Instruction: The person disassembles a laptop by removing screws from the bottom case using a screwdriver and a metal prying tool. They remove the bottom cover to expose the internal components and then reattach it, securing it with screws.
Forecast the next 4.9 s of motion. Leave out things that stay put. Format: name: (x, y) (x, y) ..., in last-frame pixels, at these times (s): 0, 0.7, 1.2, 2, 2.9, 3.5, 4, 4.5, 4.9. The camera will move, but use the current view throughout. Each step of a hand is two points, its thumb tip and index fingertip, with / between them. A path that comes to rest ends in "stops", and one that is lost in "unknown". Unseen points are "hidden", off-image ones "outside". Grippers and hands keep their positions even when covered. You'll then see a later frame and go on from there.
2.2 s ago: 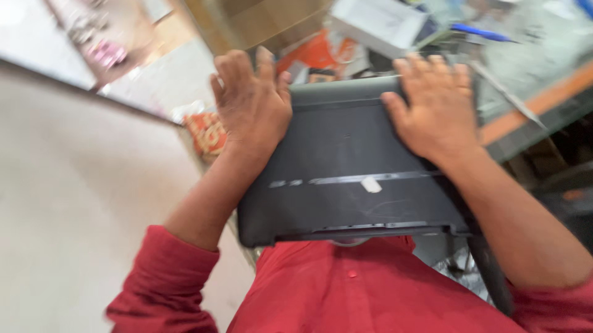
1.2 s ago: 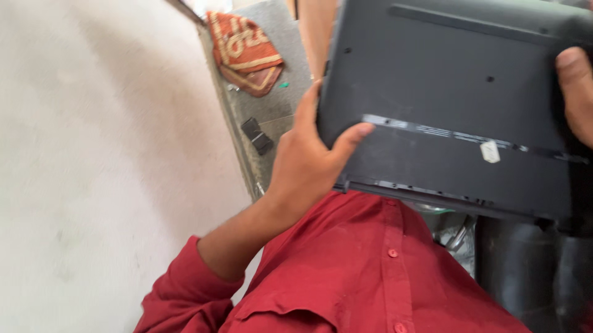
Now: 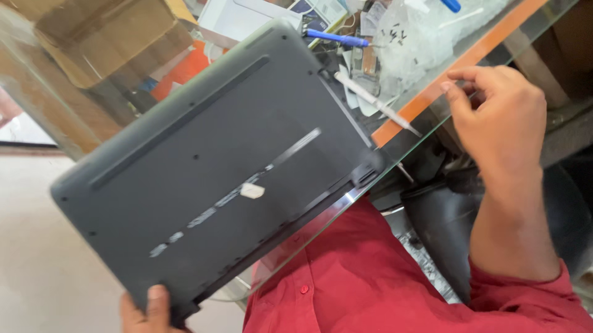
blue precision screwdriver: (339, 39) (339, 39) (339, 39) (339, 39) (334, 30) (463, 107) (432, 121) (437, 122) (426, 126)
small black screw: hidden (429, 65) (380, 140) stops
left hand: (158, 287)/(144, 271) (166, 303)/(142, 310) (356, 170)/(343, 145) (360, 173)/(348, 148) (368, 167)/(372, 145) (375, 169)/(377, 143) stops
right hand: (442, 85)/(451, 78) (434, 68)/(443, 68) (390, 135)/(389, 129) (402, 81)/(398, 76) (341, 37)/(339, 25) (440, 121)/(526, 68) (421, 133)/(475, 96) (424, 133)/(476, 97) (404, 136)/(436, 114)

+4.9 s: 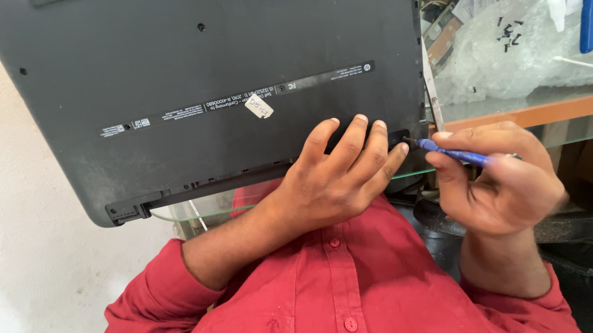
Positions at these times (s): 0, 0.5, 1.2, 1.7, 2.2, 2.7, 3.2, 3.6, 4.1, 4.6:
blue precision screwdriver: (465, 155) (456, 156) (444, 149) (454, 146) (462, 146) (461, 141) (463, 149) (460, 146) (459, 144) (447, 149)
left hand: (379, 166)/(399, 137) (378, 161)/(399, 136) (375, 162)/(390, 142) (375, 164)/(390, 142) (370, 163)/(390, 143) (371, 165)/(392, 142) (370, 166)/(391, 143) (371, 165)/(387, 144) stops
right hand: (428, 149)/(489, 151) (432, 159)/(479, 151) (444, 152)/(478, 148) (450, 140)/(488, 131) (465, 134)/(498, 131) (463, 135)/(488, 130) (448, 135)/(488, 134) (443, 130)/(500, 135) (431, 128)/(492, 125) (431, 137)/(479, 140)

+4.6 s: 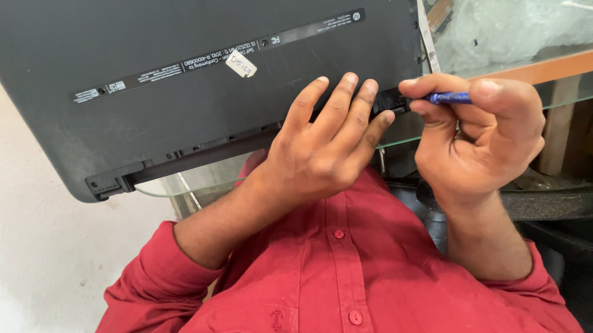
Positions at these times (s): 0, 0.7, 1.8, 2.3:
dark gray laptop: (197, 30) (197, 28) (202, 15) (202, 15)
blue precision screwdriver: (445, 97) (469, 91) (467, 129) (388, 160)
left hand: (369, 126)/(380, 105) (360, 132)/(376, 108) (321, 206)/(307, 203) (323, 202)/(304, 194)
right hand: (429, 94)/(480, 87) (441, 101)/(473, 90) (433, 117)/(436, 122) (352, 171)/(351, 170)

